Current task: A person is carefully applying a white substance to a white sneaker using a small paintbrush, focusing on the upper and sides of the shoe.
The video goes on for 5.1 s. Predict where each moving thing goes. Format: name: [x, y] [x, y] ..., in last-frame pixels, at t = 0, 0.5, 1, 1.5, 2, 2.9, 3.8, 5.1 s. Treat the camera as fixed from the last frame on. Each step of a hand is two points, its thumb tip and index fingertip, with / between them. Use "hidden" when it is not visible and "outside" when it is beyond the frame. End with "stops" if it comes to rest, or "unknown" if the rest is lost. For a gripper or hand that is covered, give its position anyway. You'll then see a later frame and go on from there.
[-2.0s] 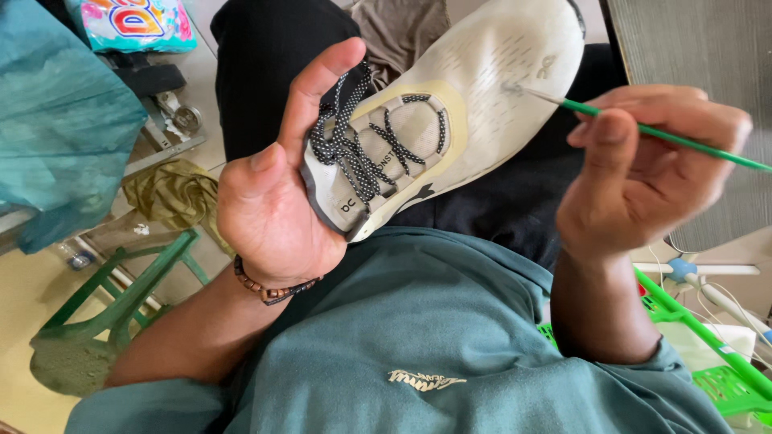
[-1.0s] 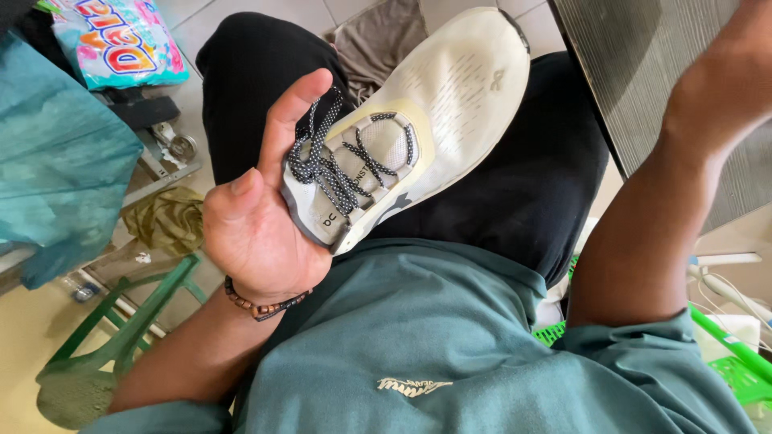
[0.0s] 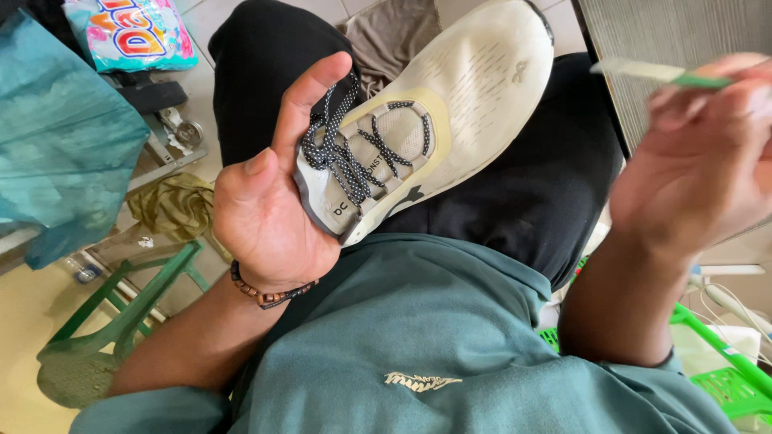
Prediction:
thin green paintbrush: [718, 83] [611, 161] [606, 161] [623, 161] [613, 161] [600, 186] [580, 209] hidden
right hand: [739, 105]/[741, 91] [554, 153]/[576, 151] [548, 156]/[569, 155] [561, 148]/[580, 151] [548, 150]/[569, 150] [538, 168]/[557, 166] [521, 184]/[538, 182] outside

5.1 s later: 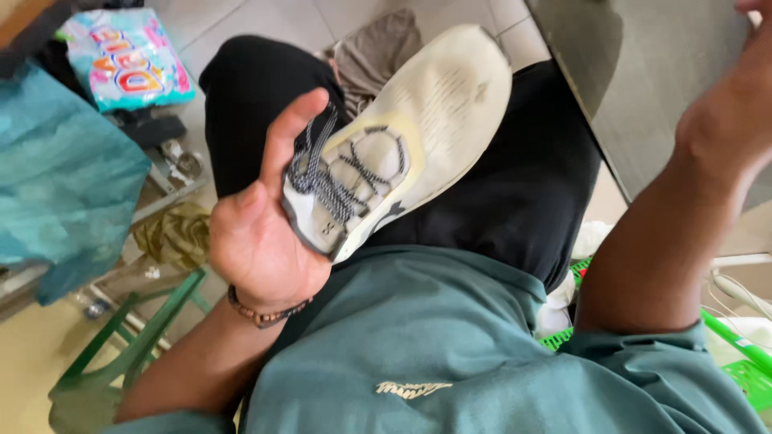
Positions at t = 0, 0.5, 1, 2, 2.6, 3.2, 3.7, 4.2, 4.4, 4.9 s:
thin green paintbrush: hidden hidden [732, 67] [607, 132] [611, 124] [615, 139] [660, 87] [704, 37] [722, 17] [592, 156]
left hand: [258, 197]/[322, 100] [265, 196]/[323, 103] [278, 197]/[336, 101] [280, 202]/[337, 106] [277, 202]/[336, 105] [281, 203]/[338, 106] [285, 197]/[338, 106] [291, 192]/[344, 102] [297, 194]/[346, 102] [294, 197]/[346, 103]
right hand: [771, 22]/[742, 20] outside [665, 47]/[696, 63] [533, 111]/[551, 113] [533, 105]/[556, 109] [542, 102]/[553, 110] outside outside [709, 30]/[700, 42] [534, 123]/[542, 134]

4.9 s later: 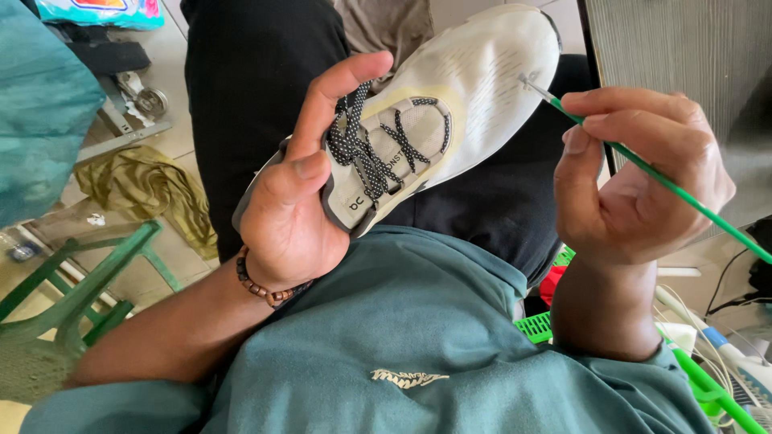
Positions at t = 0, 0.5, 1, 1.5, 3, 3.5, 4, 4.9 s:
thin green paintbrush: [651, 170] [649, 166] [653, 149] [659, 130] hidden hidden hidden [655, 148]
right hand: [591, 123]/[601, 137] [590, 120]/[595, 133] [598, 111]/[609, 124] [607, 98]/[615, 111] unknown

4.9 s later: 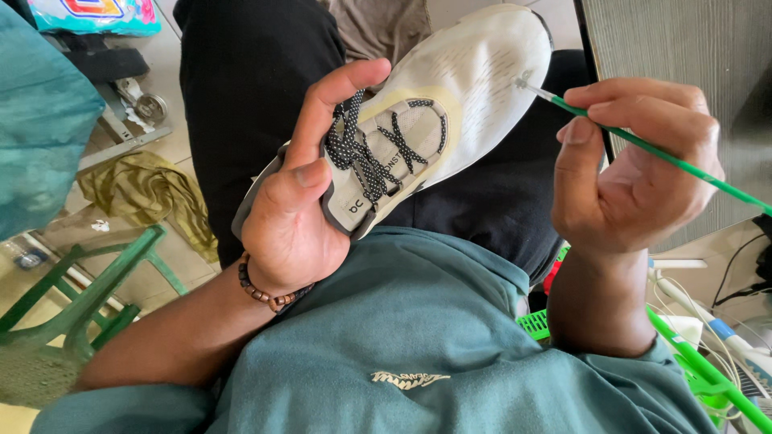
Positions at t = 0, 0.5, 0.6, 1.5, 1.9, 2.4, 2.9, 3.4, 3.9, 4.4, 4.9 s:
white sneaker with black speckled laces: [427, 122] [425, 121] [424, 122] [423, 121] [428, 119] [442, 115] stops
thin green paintbrush: [651, 148] [661, 128] [657, 131] [655, 119] [662, 145] [707, 122] [756, 96] outside [717, 80] [727, 83] [730, 72]
right hand: [587, 116]/[605, 125] [600, 98]/[612, 107] [598, 101]/[613, 109] [602, 88]/[616, 102] [601, 94]/[598, 113] outside outside [769, 48]/outside [628, 66]/[638, 72] [628, 65]/[640, 73] [628, 55]/[641, 63]

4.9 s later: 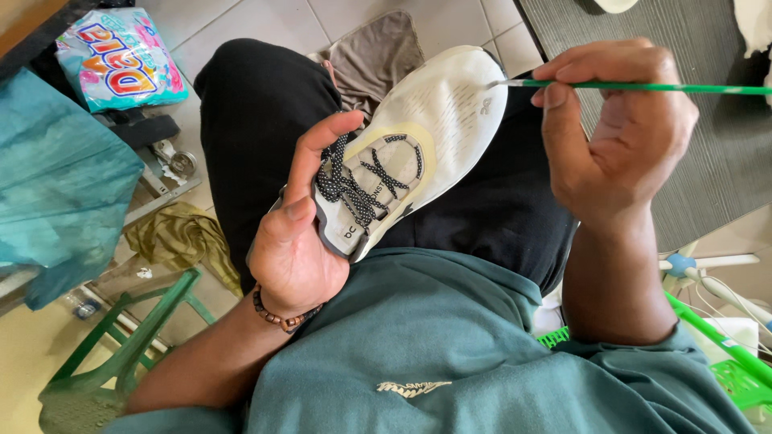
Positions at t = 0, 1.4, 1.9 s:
right hand: [555, 82]/[566, 88] [758, 4]/[706, 39] [705, 8]/[733, 35]

